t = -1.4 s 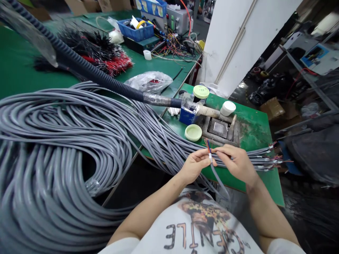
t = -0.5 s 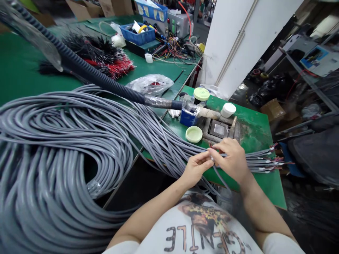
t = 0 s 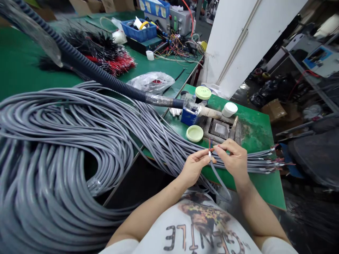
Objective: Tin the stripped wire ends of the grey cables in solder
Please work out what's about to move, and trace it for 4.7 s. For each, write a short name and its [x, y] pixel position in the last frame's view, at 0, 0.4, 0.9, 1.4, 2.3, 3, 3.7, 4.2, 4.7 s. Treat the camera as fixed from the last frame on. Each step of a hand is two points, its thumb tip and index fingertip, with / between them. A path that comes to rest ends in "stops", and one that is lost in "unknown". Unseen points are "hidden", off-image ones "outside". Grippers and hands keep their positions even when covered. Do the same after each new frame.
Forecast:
grey cable with stripped wire ends: [212, 164] [210, 161] [214, 127] [204, 119] [231, 116] [231, 118] [214, 169] [215, 176] [214, 176]
left hand: [211, 158]/[214, 150] [208, 153]/[210, 146] [199, 162]/[203, 156] [199, 164]/[204, 159] [196, 163]/[201, 155] [196, 162]/[201, 155] [210, 159]/[218, 165] [213, 165]/[218, 169] [211, 163]/[217, 169]
right hand: [216, 147]/[215, 152] [217, 166]/[209, 161] [218, 127]/[214, 126] [203, 120]/[201, 121] [230, 117]/[229, 117] [229, 118]/[228, 119] [220, 179]/[212, 178] [225, 188]/[214, 184] [224, 187]/[214, 184]

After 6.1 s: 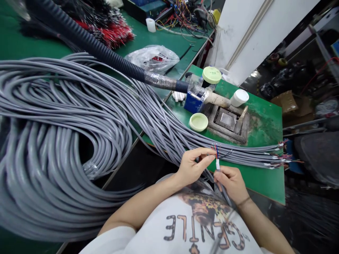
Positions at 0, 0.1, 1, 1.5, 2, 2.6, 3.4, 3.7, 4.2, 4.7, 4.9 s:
grey cable with stripped wire ends: [218, 171] [218, 170] [219, 168] [223, 161] [217, 130] [231, 129] [238, 132] [244, 132] [224, 166] [232, 181] [233, 184]
left hand: [213, 157]/[215, 154] [213, 155]/[216, 153] [215, 154]/[214, 154] [209, 148]/[209, 148] [206, 152]/[209, 150] [205, 153]/[208, 151] [205, 153]/[209, 151] [205, 153]/[209, 150] [229, 162]/[232, 162] [242, 171]/[237, 179] [244, 174]/[240, 182]
right hand: [213, 172]/[216, 184] [213, 172]/[216, 184] [215, 170]/[213, 172] [215, 145]/[213, 148] [206, 119]/[208, 124] [221, 115]/[222, 119] [234, 120]/[235, 124] [238, 128]/[239, 121] [222, 170]/[230, 141] [234, 182]/[244, 162] [236, 185]/[245, 165]

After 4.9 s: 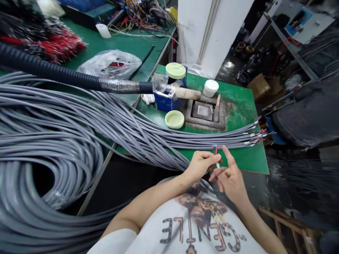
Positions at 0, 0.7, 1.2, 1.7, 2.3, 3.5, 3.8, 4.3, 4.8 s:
grey cable with stripped wire ends: [219, 169] [223, 184] [225, 192] stops
grey cable with stripped wire ends: hidden hidden [235, 152] [211, 159] [212, 160] [211, 165] [210, 163] [212, 160] [214, 154]
left hand: [222, 155]/[221, 164] [217, 151]/[216, 150] [215, 167]/[216, 164] [202, 147]/[201, 148] [203, 149]/[201, 149] [202, 157]/[199, 158] [200, 160]/[200, 158] [201, 158]/[206, 158] [208, 150]/[206, 149]
right hand: [216, 168]/[224, 147] [221, 190]/[215, 194] [235, 160]/[229, 155] [213, 169]/[207, 165] [211, 166]/[206, 167] [210, 169]/[205, 166] [209, 168]/[205, 165] [209, 164]/[205, 162] [202, 157]/[208, 145]

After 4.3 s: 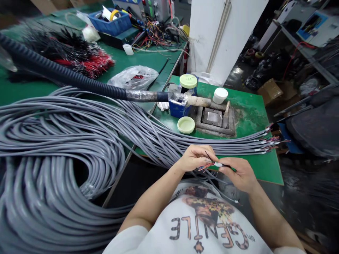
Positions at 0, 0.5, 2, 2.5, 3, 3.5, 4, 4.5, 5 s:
grey cable with stripped wire ends: [222, 165] [224, 160] [193, 119] [197, 117] [224, 113] [222, 114] [204, 115] [193, 119] [224, 113]
left hand: [212, 163]/[217, 162] [218, 155]/[216, 154] [199, 155]/[203, 152] stops
right hand: [220, 169]/[216, 167] [213, 162]/[218, 150] [187, 120]/[191, 121] [192, 116]/[197, 118] [219, 112]/[222, 114] [218, 113]/[221, 114] [198, 115]/[202, 119] [189, 119]/[193, 121] [219, 112]/[222, 115]

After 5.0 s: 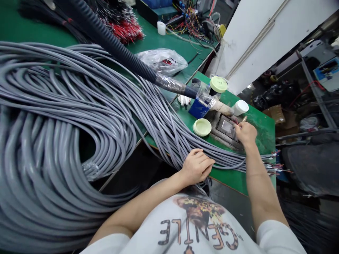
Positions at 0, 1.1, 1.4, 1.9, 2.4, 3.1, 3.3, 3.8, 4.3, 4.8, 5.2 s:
grey cable with stripped wire ends: [240, 127] [245, 131] [233, 142] [224, 149] [223, 152] [227, 159] [223, 157] [222, 156] [218, 155] [224, 124] [216, 119]
left hand: [212, 165]/[215, 164] [215, 161]/[217, 159] [225, 144]/[224, 138] [217, 137]/[223, 141] [221, 150]/[227, 147] [227, 161]/[230, 160] [223, 159]/[227, 159] [222, 158]/[224, 156] [218, 150]/[221, 151] [208, 160]/[211, 156] [208, 163]/[211, 158]
right hand: [236, 125]/[237, 128] [241, 128]/[242, 135] [232, 136]/[234, 145] [223, 153]/[219, 141] [226, 155]/[228, 139] [231, 144]/[230, 149] [237, 148]/[236, 148] [222, 148]/[221, 152] [227, 166]/[220, 162] [229, 125]/[224, 121] [217, 118]/[213, 116]

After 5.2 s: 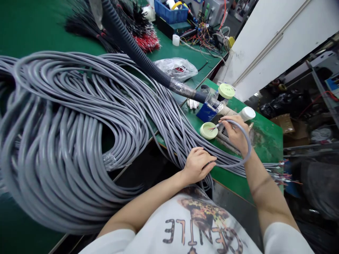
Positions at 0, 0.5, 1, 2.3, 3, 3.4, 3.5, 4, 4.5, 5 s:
grey cable with stripped wire ends: [224, 123] [221, 122] [250, 126] [229, 173] [230, 179] [237, 185] [248, 194] [273, 217] [273, 217] hidden
grey cable with stripped wire ends: hidden hidden hidden hidden hidden hidden hidden hidden [280, 192] [254, 183]
left hand: [214, 164]/[217, 160] [214, 164]/[218, 161] [212, 164]/[217, 161] [229, 163]/[232, 170] [231, 169]/[231, 175] [243, 173]/[235, 172] [249, 177]/[243, 172] [235, 185]/[236, 180] [240, 204]/[239, 203] [253, 169]/[248, 167]
right hand: [224, 122]/[220, 120] [219, 121]/[216, 120] [252, 124]/[249, 123] [235, 186]/[230, 184] [232, 195]/[229, 190] [236, 200]/[240, 196] [249, 209]/[255, 206] [243, 214]/[239, 205] [274, 200]/[264, 194] [252, 195]/[244, 194]

